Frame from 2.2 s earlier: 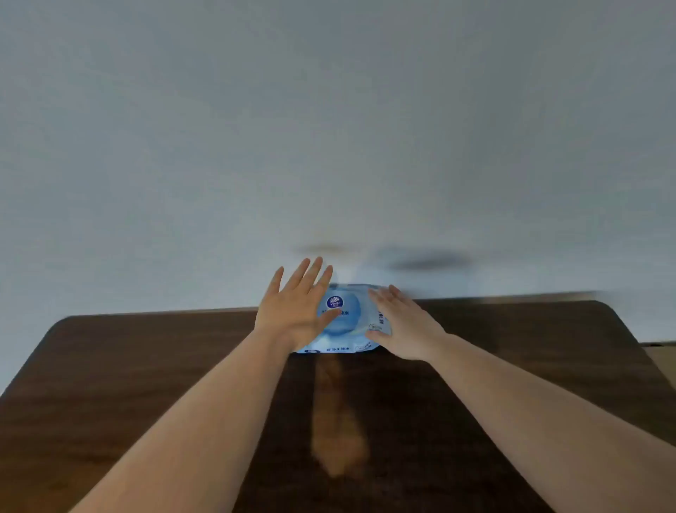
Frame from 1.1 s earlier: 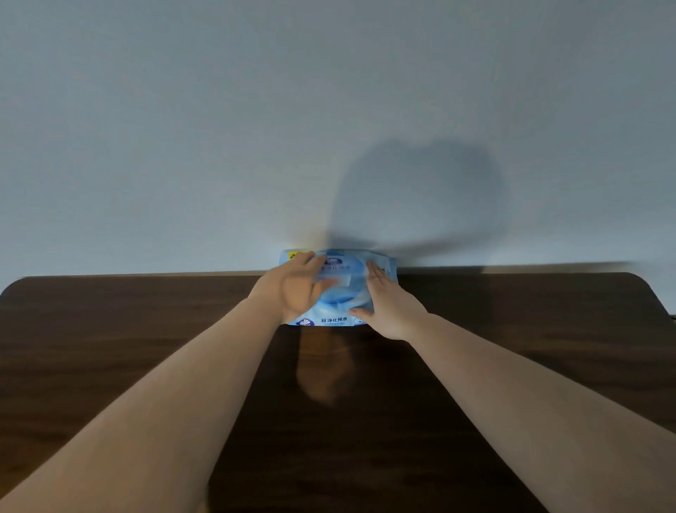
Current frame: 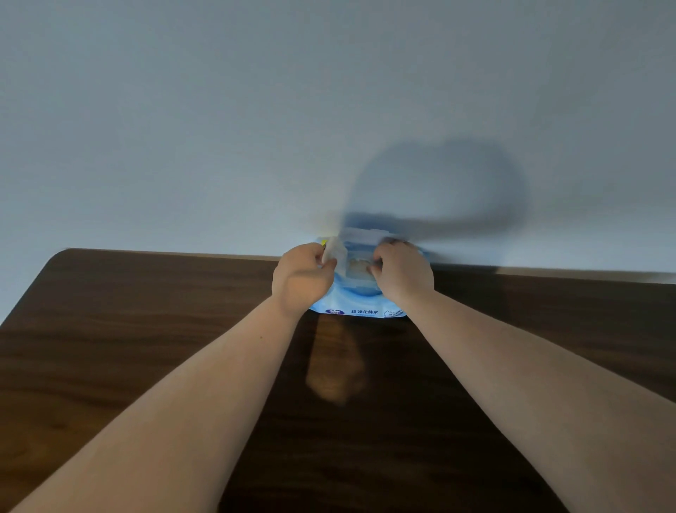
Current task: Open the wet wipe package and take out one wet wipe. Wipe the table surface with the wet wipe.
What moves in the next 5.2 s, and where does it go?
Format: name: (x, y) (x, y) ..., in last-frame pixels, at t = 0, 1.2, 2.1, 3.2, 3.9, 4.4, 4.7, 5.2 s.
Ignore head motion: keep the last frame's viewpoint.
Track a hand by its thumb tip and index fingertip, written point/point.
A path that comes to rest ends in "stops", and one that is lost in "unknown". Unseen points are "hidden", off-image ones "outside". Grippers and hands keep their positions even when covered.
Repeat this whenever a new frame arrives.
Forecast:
white wet wipe: hidden (394, 218) (304, 280) (249, 318) (183, 366) (150, 351) (84, 346) (97, 347)
left hand: (329, 255)/(320, 271) (335, 258)/(329, 257) (263, 264)/(268, 266) (214, 303)/(218, 299) (150, 353)/(148, 339) (83, 434)/(22, 412) (83, 439)/(26, 413) (81, 439)/(24, 414)
right hand: (370, 259)/(378, 255) (421, 195)/(419, 197) (300, 236)/(312, 226) (271, 288)/(261, 283) (198, 344)/(196, 328) (116, 375)/(126, 337) (51, 374)/(55, 338) (60, 373)/(69, 337)

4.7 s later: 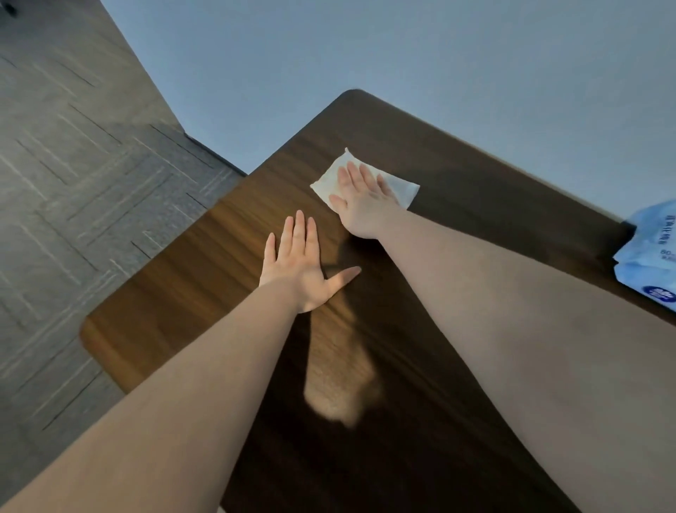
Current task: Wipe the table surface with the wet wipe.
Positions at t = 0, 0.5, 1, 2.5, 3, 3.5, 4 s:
white wet wipe: (363, 185) (374, 192) (573, 296) outside (625, 342) (411, 208) (359, 187)
left hand: (358, 265)/(310, 216) (358, 264)/(309, 216) (496, 320)/(472, 261) outside (488, 340)/(456, 272) (411, 312)/(384, 253) (407, 312)/(384, 255)
right hand: (335, 194)/(342, 166) (344, 198)/(354, 170) (536, 291)/(552, 261) outside (591, 334)/(607, 302) (382, 212)/(391, 186) (330, 193)/(337, 166)

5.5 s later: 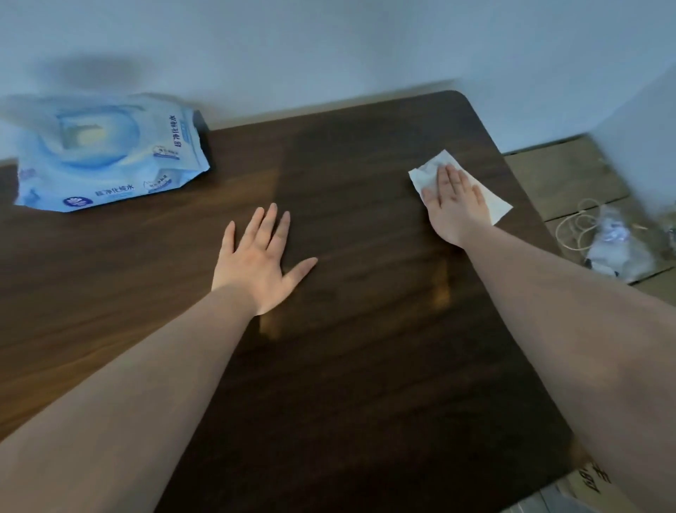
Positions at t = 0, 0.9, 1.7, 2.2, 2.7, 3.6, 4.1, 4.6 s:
white wet wipe: (457, 190) (293, 281) outside outside outside (421, 261) (514, 260) (426, 277)
left hand: (316, 254)/(289, 209) (148, 334)/(119, 284) outside outside outside (315, 335)/(289, 273) (352, 325)/(324, 265) (286, 340)/(261, 278)
right hand: (428, 188)/(442, 166) (260, 293)/(270, 254) outside outside outside (390, 265)/(401, 232) (480, 254)/(497, 230) (393, 276)/(409, 244)

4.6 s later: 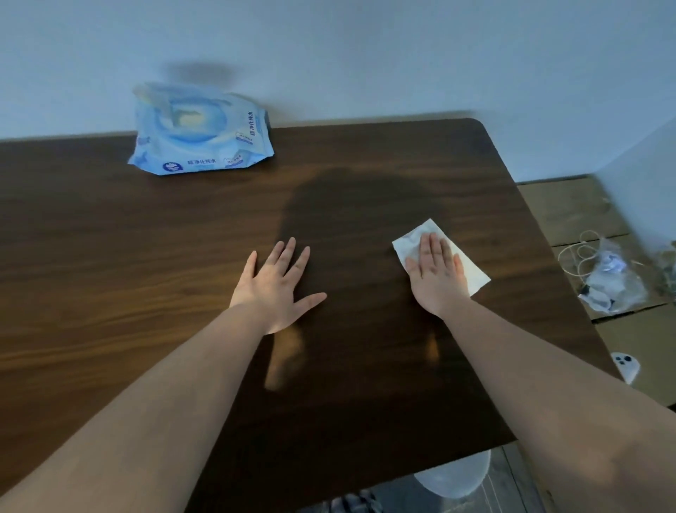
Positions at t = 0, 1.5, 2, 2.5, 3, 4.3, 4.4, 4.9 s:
white wet wipe: (439, 260) outside outside (223, 276) (429, 266) (457, 309) (432, 313) (194, 352)
left hand: (325, 290)/(308, 242) outside outside (132, 360)/(98, 311) (334, 322)/(314, 272) (334, 334)/(313, 285) (290, 349)/(268, 296) (22, 464)/outside
right hand: (413, 256)/(427, 234) outside outside (191, 294)/(200, 256) (401, 265)/(413, 240) (429, 307)/(442, 279) (402, 313)/(416, 284) (156, 372)/(170, 325)

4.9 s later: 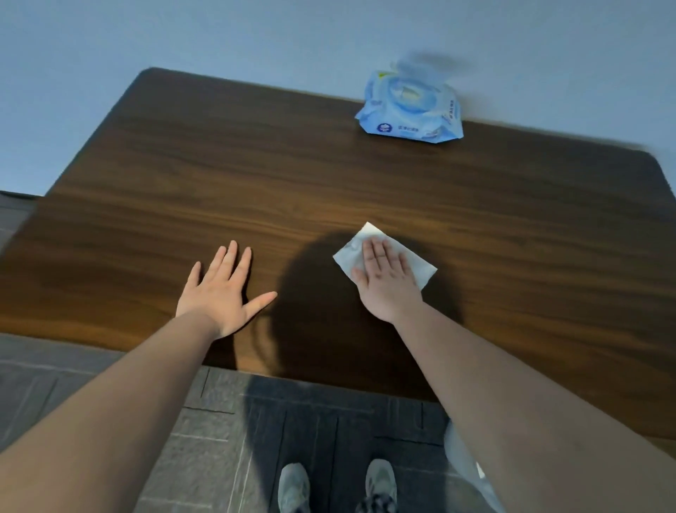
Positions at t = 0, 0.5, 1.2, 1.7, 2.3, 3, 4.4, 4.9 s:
white wet wipe: (383, 261) (215, 238) (130, 224) (243, 243) (492, 276) outside (247, 258) (132, 259)
left hand: (275, 288)/(249, 244) (173, 300)/(118, 258) (155, 299)/(119, 254) (178, 296)/(153, 253) (425, 304)/(412, 256) (526, 321)/(506, 270) (145, 329)/(87, 280) (138, 328)/(81, 278)
right hand: (357, 265)/(368, 237) (185, 253)/(194, 222) (98, 241)/(102, 212) (213, 254)/(221, 223) (464, 270)/(478, 247) (661, 320)/outside (215, 268)/(229, 239) (93, 277)/(107, 244)

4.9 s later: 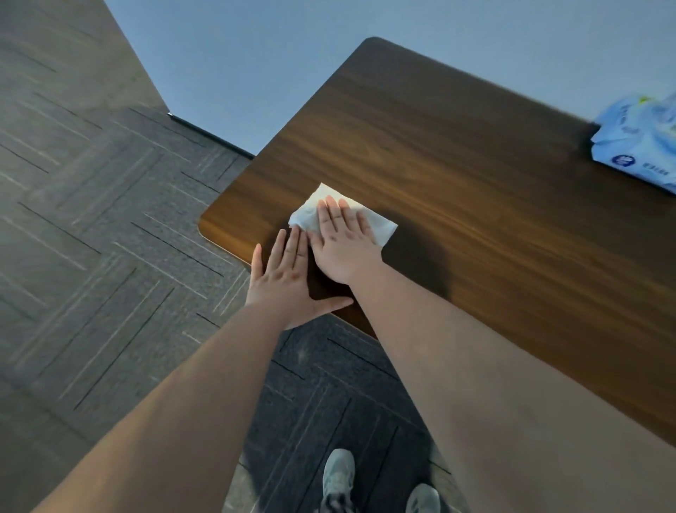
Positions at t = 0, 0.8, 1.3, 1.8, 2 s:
white wet wipe: (341, 221) (518, 296) outside outside outside
left hand: (352, 293)/(302, 225) (449, 319)/(424, 251) (654, 414)/(644, 339) outside outside
right hand: (311, 228)/(321, 200) (486, 298)/(494, 265) outside outside outside

